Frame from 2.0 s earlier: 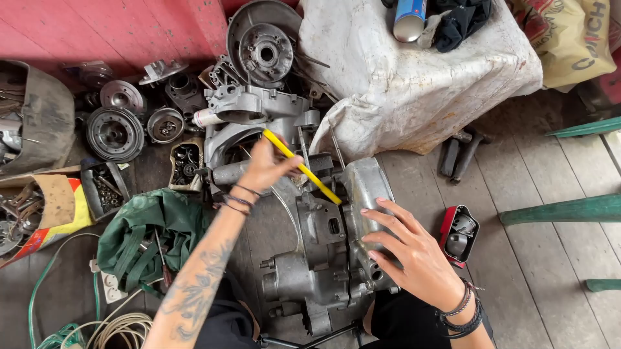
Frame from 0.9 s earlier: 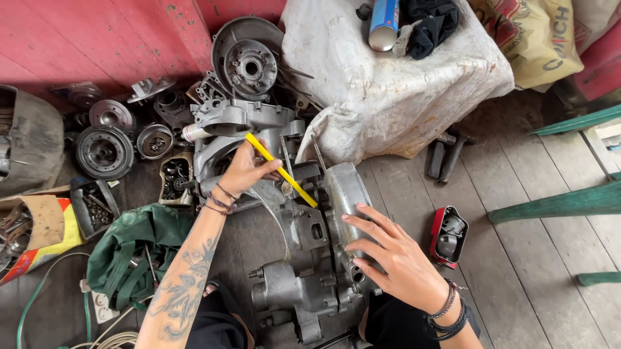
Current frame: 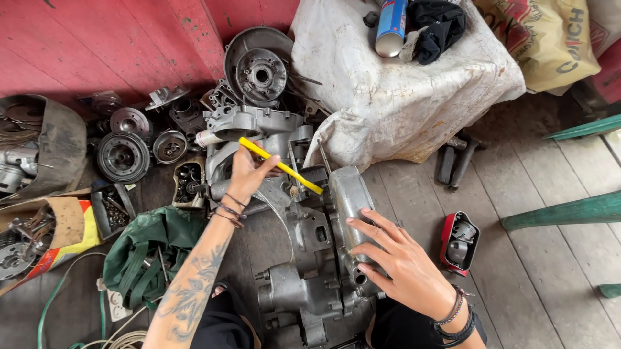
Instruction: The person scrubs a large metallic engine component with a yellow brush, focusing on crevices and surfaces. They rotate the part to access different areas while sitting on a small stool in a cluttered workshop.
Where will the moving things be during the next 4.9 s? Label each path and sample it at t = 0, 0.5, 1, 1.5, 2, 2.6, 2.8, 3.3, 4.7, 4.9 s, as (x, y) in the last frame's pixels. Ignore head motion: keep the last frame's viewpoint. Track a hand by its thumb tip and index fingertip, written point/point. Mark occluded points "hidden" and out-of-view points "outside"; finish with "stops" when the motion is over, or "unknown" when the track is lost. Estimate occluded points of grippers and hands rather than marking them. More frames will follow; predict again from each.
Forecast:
yellow-handled brush: (280, 166) (264, 170) (280, 165) (313, 147) (300, 165) (304, 168) (318, 161) (319, 163) (317, 161) (312, 162)
left hand: (276, 160)/(262, 147) (272, 169)/(267, 159) (284, 160)/(270, 128) (312, 230)/(294, 202) (327, 244)/(292, 209) (328, 244)/(291, 206) (328, 243)/(291, 205) (328, 242)/(287, 201) (308, 222)/(286, 243) (319, 244)/(293, 255)
right hand: (359, 269)/(355, 257) (370, 240)/(364, 230) (289, 173)/(283, 162) (304, 146)/(313, 147) (291, 171)/(305, 169) (296, 174)/(307, 170) (309, 166)/(321, 166) (310, 168)/(320, 169) (309, 166)/(319, 165) (303, 168)/(315, 165)

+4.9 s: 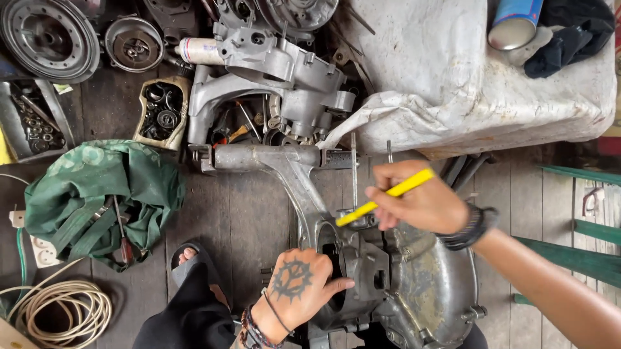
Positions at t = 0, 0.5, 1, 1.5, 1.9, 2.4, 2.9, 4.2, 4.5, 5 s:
yellow-handled brush: (385, 197) (400, 199) (390, 206) (378, 197) (394, 184) (380, 162) (409, 150) (376, 161) (403, 153) (400, 173)
right hand: (368, 198)/(390, 204) (383, 201)/(406, 208) (373, 206)/(391, 216) (361, 198)/(379, 205) (378, 190)/(397, 192) (368, 165)/(390, 162) (399, 150)/(414, 152) (362, 155)/(383, 159) (388, 149)/(409, 154) (384, 169)/(404, 178)

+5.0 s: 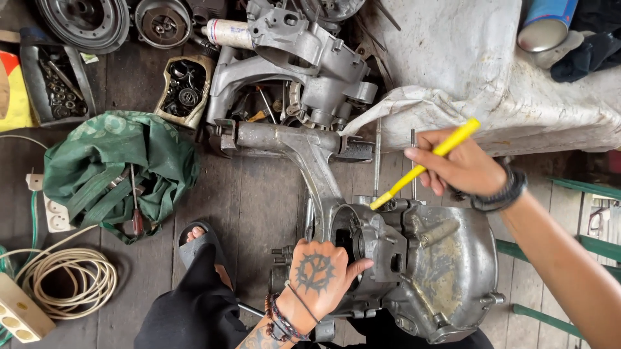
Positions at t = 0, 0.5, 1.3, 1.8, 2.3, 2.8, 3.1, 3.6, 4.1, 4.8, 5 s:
yellow-handled brush: (426, 163) (414, 192) (400, 202) (390, 190) (397, 184) (375, 193) (369, 183) (361, 180) (402, 189) (391, 197) (410, 207)
left hand: (371, 261)/(331, 277) (374, 264)/(333, 278) (372, 218)/(386, 181) (368, 192)/(379, 162) (308, 169)/(321, 133) (314, 142)/(313, 107) (316, 144)/(313, 111) (316, 149)/(314, 118) (312, 180)/(314, 182) (335, 208)/(302, 205) (335, 207)/(302, 204)
right hand: (411, 158)/(430, 168) (388, 201)/(416, 205) (372, 204)/(380, 205) (389, 205)/(383, 201) (402, 189)/(396, 183) (380, 197)/(368, 192) (374, 189)/(364, 183) (356, 183)/(356, 183) (407, 198)/(404, 193) (395, 205)/(399, 202) (414, 216)/(418, 215)

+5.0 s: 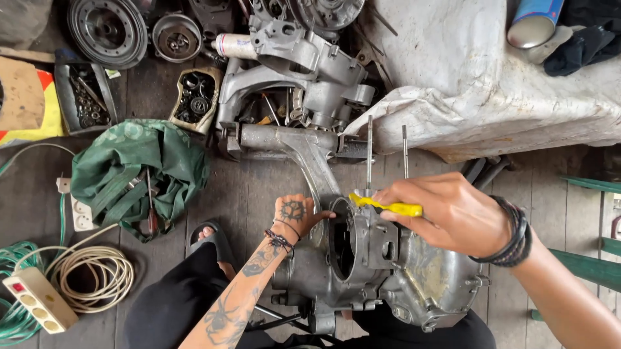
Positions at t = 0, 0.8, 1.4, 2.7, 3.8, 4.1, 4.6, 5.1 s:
yellow-handled brush: (385, 206) (368, 210) (351, 161) (408, 330) (389, 254) (387, 280) (383, 288) (372, 301)
left hand: (334, 217)/(303, 215) (337, 216)/(304, 217) (337, 212)/(307, 215) (311, 200)/(341, 195) (309, 216)/(348, 211) (316, 225)/(349, 210) (320, 224)/(352, 207) (313, 215)/(354, 211)
right hand: (389, 213)/(394, 213) (375, 221)/(369, 216) (351, 154)/(353, 153) (410, 345)/(405, 339) (400, 285)/(396, 262) (394, 306)/(401, 285) (387, 310)/(393, 296) (374, 322)/(375, 304)

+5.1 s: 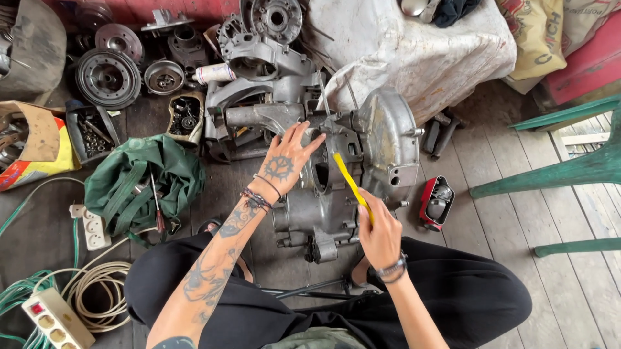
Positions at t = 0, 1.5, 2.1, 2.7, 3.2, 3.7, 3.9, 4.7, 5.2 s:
yellow-handled brush: (355, 189) (303, 231) (284, 231) (265, 213) (250, 216) (246, 210) stops
left hand: (296, 152)/(322, 134) (309, 236)/(309, 251) (280, 241)/(285, 253) (257, 215)/(254, 229) (264, 216)/(259, 221) (263, 203)/(253, 209) (264, 202)/(260, 208) (269, 203)/(261, 214) (268, 203)/(260, 215)
right hand: (363, 207)/(358, 191) (316, 256)/(308, 242) (355, 254)/(352, 236) (355, 251)/(347, 241) (347, 251)/(343, 243) stops

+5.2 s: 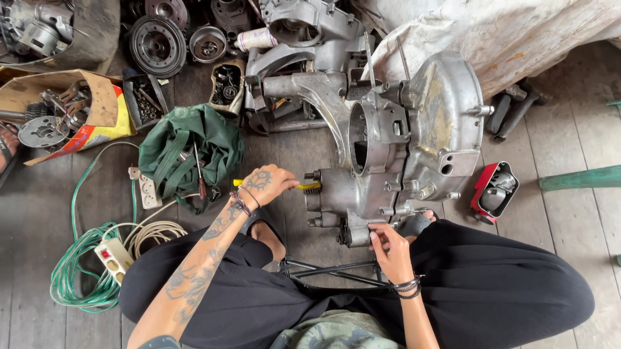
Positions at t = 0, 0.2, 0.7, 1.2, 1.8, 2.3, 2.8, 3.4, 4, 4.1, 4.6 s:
yellow-handled brush: (277, 184) (276, 185) (273, 189) (274, 191) (272, 197) (278, 216) (279, 224) (281, 225) (282, 219) (279, 212) (275, 192)
left hand: (296, 181)/(288, 192) (295, 181)/(287, 191) (291, 188)/(285, 190) (292, 191)/(287, 192) (291, 201)/(281, 200) (296, 217)/(285, 218) (298, 223)/(287, 225) (301, 222)/(290, 225) (301, 215)/(292, 218) (297, 204)/(289, 210) (295, 187)/(284, 194)

